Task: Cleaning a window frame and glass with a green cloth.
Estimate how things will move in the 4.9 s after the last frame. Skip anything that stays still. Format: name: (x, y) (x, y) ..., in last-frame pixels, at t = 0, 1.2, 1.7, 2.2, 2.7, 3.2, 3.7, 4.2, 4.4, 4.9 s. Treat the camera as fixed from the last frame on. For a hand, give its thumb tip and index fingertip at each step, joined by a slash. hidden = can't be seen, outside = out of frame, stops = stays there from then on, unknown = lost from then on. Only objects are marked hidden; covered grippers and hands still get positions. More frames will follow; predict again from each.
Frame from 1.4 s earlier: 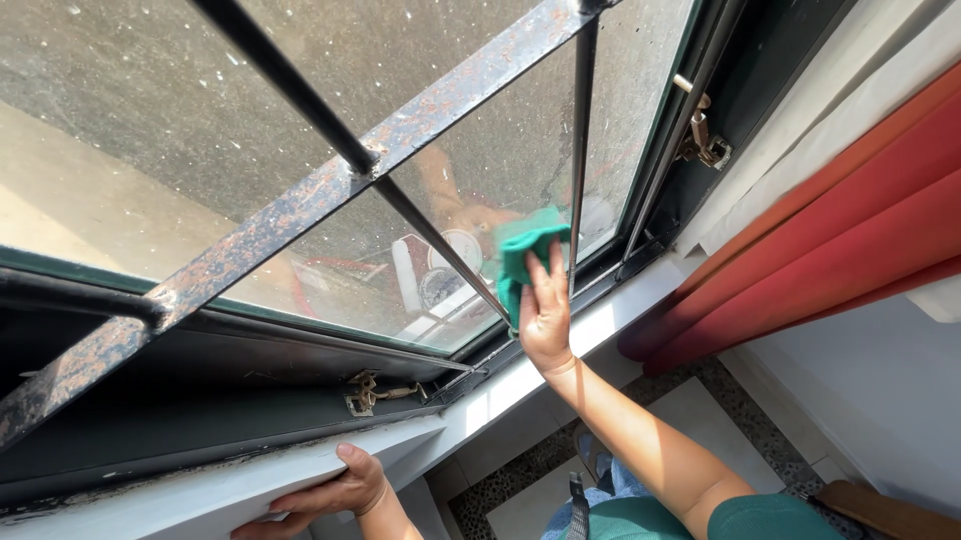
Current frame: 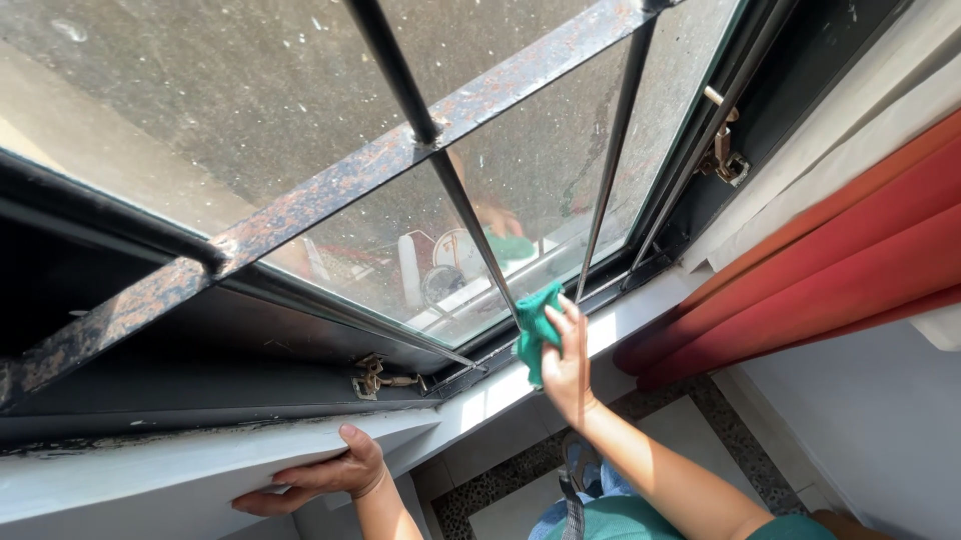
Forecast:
green cleaning cloth: (536, 327) (478, 303) (501, 383) (479, 327) (464, 309) (412, 289) (375, 235) (466, 350) (449, 354) (442, 416)
right hand: (549, 338)/(544, 305) (487, 313)/(467, 304) (523, 394)/(498, 373) (480, 342)/(487, 306) (470, 331)/(454, 306) (422, 315)/(384, 303) (397, 261)/(352, 216) (488, 368)/(466, 342) (476, 369)/(449, 340) (470, 414)/(442, 402)

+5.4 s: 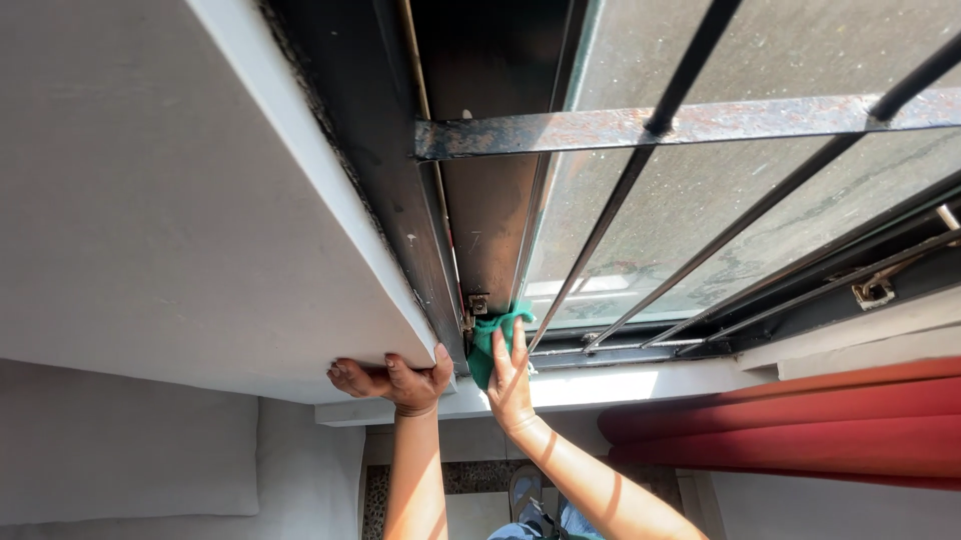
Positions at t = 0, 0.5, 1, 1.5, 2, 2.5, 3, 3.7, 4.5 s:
green cleaning cloth: (493, 339) (490, 281) (499, 230) (504, 310) (454, 338) (474, 370) (475, 376) (515, 387) (591, 381)
left hand: (439, 348)/(389, 356) (437, 352)/(387, 360) (439, 354)/(389, 362) (440, 351)/(393, 356) (429, 380)/(393, 360) (430, 373)/(400, 359) (447, 366)/(400, 359) (453, 348)/(405, 357) (456, 346)/(406, 354)
right hand: (499, 361)/(496, 326) (514, 311)/(498, 266) (493, 274)/(472, 219) (528, 339)/(508, 302) (476, 354)/(452, 314) (480, 390)/(468, 364) (484, 396)/(475, 366) (522, 405)/(502, 383) (591, 387)/(586, 368)

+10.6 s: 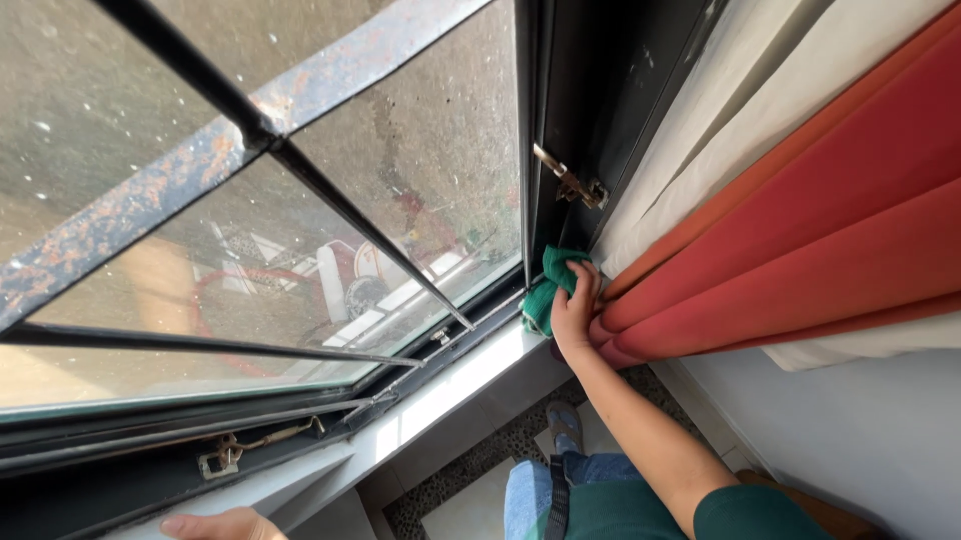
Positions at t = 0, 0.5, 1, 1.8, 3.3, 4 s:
green cleaning cloth: (553, 285) (530, 301) (481, 312) (487, 271) (404, 316) (415, 303)
right hand: (564, 286)/(569, 264) (540, 283)/(549, 261) (495, 319)/(492, 297) (488, 278)/(502, 243) (422, 343)/(397, 323) (422, 330)/(401, 304)

